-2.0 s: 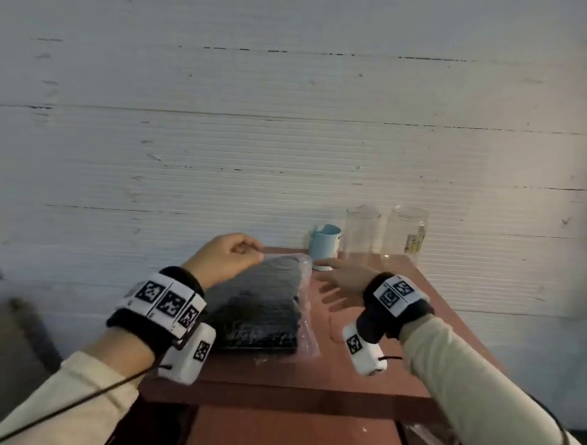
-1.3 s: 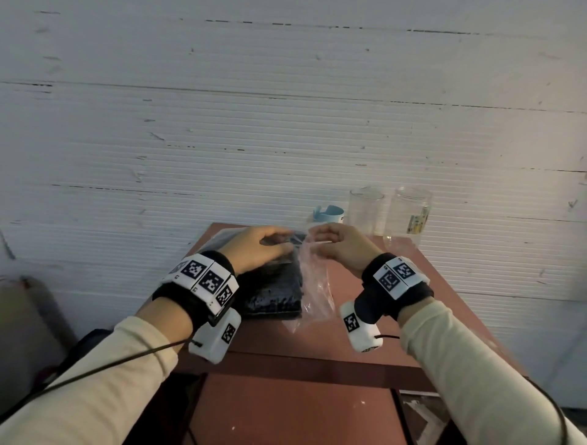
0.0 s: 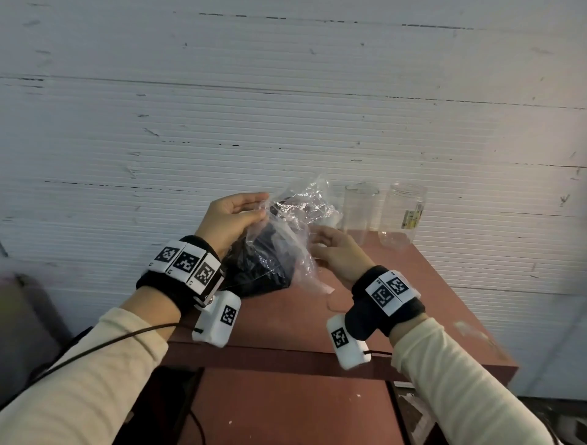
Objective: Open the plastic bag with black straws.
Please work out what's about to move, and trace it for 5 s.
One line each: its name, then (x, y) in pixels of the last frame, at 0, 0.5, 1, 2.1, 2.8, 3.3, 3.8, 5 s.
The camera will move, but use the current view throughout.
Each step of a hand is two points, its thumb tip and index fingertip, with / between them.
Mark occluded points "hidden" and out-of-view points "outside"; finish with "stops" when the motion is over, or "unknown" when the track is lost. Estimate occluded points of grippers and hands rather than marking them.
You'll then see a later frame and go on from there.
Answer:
clear plastic bag of black straws: (271, 246) (295, 272) (284, 276) (316, 284) (312, 291) (304, 288) (299, 284) (293, 284)
left hand: (266, 216)/(268, 196) (319, 215)/(310, 200) (308, 221)/(312, 198) (368, 198)/(359, 205) (342, 228)/(336, 226) (329, 229)/(341, 233) (309, 244)/(320, 218) (314, 235)/(307, 235)
right hand: (306, 249)/(304, 230) (331, 238)/(321, 204) (355, 222)/(351, 204) (358, 219)/(358, 204) (364, 229)/(352, 231) (378, 240)/(359, 247) (379, 268)/(367, 233) (356, 255)/(355, 236)

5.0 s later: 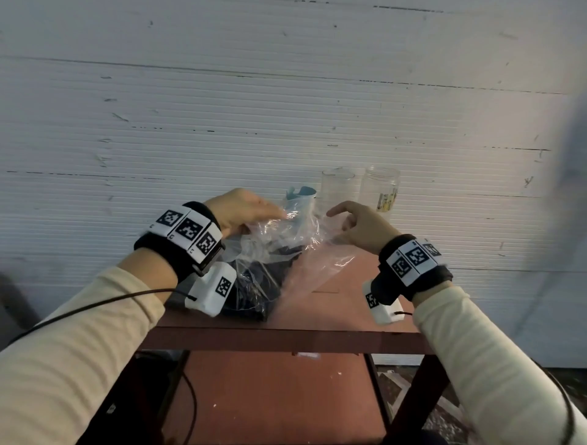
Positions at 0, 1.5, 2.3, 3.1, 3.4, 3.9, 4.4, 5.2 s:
clear plastic bag of black straws: (268, 266) (253, 274) (253, 248) (257, 247) (260, 252) (262, 253) (263, 257) (266, 243)
left hand: (286, 217)/(280, 218) (271, 234)/(267, 230) (251, 198)/(261, 177) (241, 191)/(248, 199) (235, 198)/(248, 189) (244, 224)/(253, 214) (242, 234)/(243, 226) (245, 246)/(235, 204)
right hand: (329, 236)/(328, 217) (301, 235)/(286, 218) (293, 221)/(285, 172) (299, 224)/(281, 204) (297, 216)/(291, 217) (313, 213)/(310, 213) (319, 217)/(303, 239) (284, 265)/(294, 225)

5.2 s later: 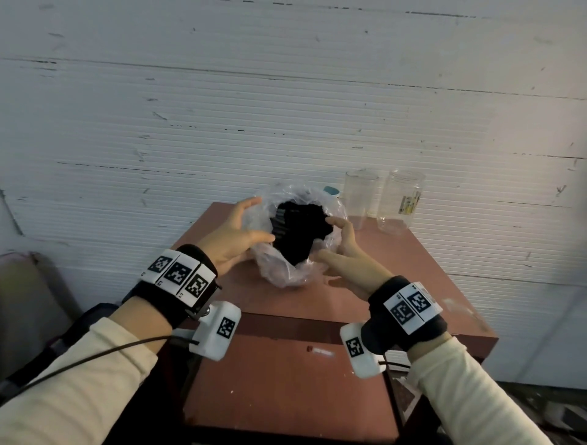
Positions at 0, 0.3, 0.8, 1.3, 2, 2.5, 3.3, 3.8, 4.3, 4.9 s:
clear plastic bag of black straws: (293, 237) (293, 204) (288, 218) (282, 222) (294, 228) (292, 240) (289, 251) (289, 249) (287, 253) (289, 242)
left hand: (274, 238)/(266, 199) (268, 203)/(255, 168) (268, 211)/(247, 183) (281, 225)/(250, 190) (266, 238)/(264, 201) (265, 178)/(264, 184) (264, 179)/(270, 183) (275, 195)/(270, 197) (257, 199)/(267, 201) (273, 251)/(258, 202)
right hand: (309, 257)/(320, 221) (325, 218)/(333, 170) (310, 198)/(320, 169) (318, 210)/(318, 193) (334, 179)/(339, 169) (330, 194)/(325, 183) (320, 187)/(317, 192) (309, 195)/(312, 203) (309, 198)/(307, 197) (332, 203)/(319, 203)

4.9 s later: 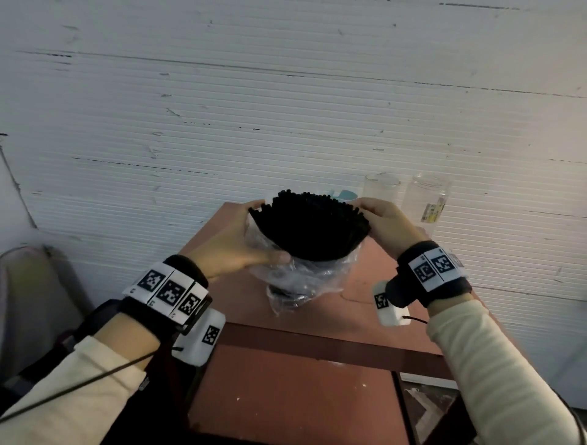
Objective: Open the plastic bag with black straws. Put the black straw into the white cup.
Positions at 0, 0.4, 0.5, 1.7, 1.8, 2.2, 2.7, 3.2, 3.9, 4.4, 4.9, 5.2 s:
clear plastic bag of black straws: (305, 252) (312, 223) (312, 220) (313, 241) (314, 242) (274, 211) (275, 230) (274, 238) (276, 238) (283, 244) (283, 247) (280, 249)
pale blue-white cup: (345, 197) (345, 197) (345, 197) (345, 197) (345, 197) (345, 197) (345, 197) (337, 210) (344, 208) (387, 234) (402, 251) (402, 251)
left hand: (289, 263)/(273, 208) (300, 208)/(263, 175) (300, 206)/(266, 177) (285, 213)/(295, 187) (283, 215)/(296, 188) (247, 168)/(259, 149) (276, 198)/(280, 178) (284, 221)/(286, 202) (284, 225)/(286, 206) (295, 227)/(300, 209) (294, 223)/(292, 206) (300, 228)/(291, 203)
right hand: (352, 211)/(338, 211) (346, 208)/(342, 205) (335, 210)/(341, 208) (306, 197)/(292, 170) (308, 195)/(294, 170) (295, 186)/(292, 156) (304, 193)/(300, 194) (336, 198)/(362, 198) (339, 200)/(363, 190) (382, 221)/(406, 210) (373, 214)/(395, 193) (306, 229)/(308, 227)

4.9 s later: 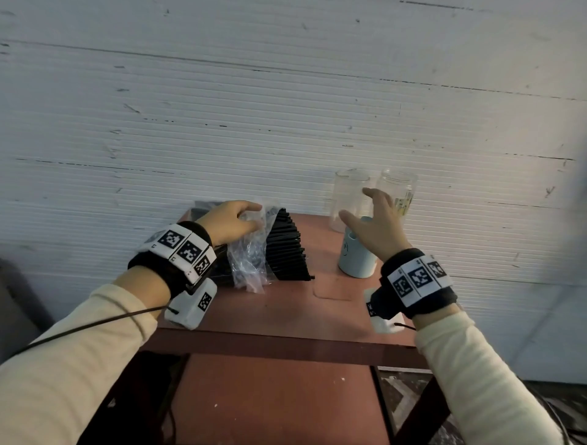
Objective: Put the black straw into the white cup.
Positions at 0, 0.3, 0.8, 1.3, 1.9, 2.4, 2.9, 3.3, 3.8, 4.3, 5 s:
clear plastic bag of black straws: (251, 248) (248, 250) (249, 250) (244, 248) (245, 247) (224, 243) stops
bunch of black straws: hidden hidden (292, 230) (294, 224) (296, 226) (343, 212) (384, 197) (366, 246) (367, 254) (380, 247) (391, 195)
left hand: (263, 222)/(261, 205) (269, 228)/(260, 202) (273, 236)/(257, 204) (259, 256)/(253, 205) (263, 256)/(255, 202) (337, 235)/(332, 218) (409, 207)/(391, 220) (394, 246)/(382, 249) (396, 266)/(380, 284) (405, 278)/(387, 279) (378, 248)/(358, 226)
right hand: (341, 211)/(363, 189) (275, 229)/(279, 226) (299, 225)/(297, 225) (313, 217)/(310, 215) (316, 218)/(315, 220) (355, 201)/(351, 196) (398, 144)/(399, 110) (363, 199)/(359, 177) (365, 210)/(365, 186) (361, 243)/(361, 235) (374, 192)/(387, 196)

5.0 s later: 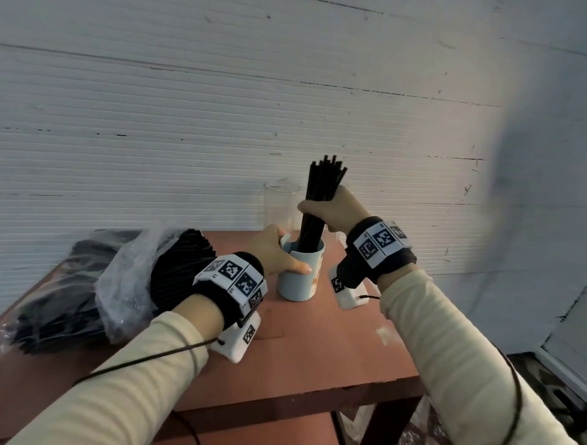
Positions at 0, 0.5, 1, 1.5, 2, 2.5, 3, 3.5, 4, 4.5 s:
clear plastic bag of black straws: (115, 289) (115, 289) (115, 289) (123, 293) (133, 275) (132, 279) (134, 278) (127, 284) (104, 274) (104, 274)
bunch of black straws: (317, 209) (295, 222) (283, 223) stops
bunch of black straws: hidden hidden hidden hidden hidden (176, 252) (184, 247) (198, 246) (243, 237) (272, 204)
left hand: (310, 269)/(288, 244) (310, 269)/(288, 239) (225, 229)/(231, 213) (142, 318)/(144, 253) (125, 282)/(133, 232) (130, 272)/(133, 230) (137, 265)/(142, 225) (154, 256)/(143, 215) (240, 251)/(236, 239) (302, 204)/(289, 215)
right hand: (299, 207)/(313, 210) (293, 216)/(316, 211) (253, 227)/(248, 224) (157, 281)/(163, 267) (181, 249)/(176, 244) (180, 249)/(183, 243) (191, 245)/(187, 237) (222, 239)/(213, 234) (247, 230)/(237, 219) (274, 156)/(277, 111)

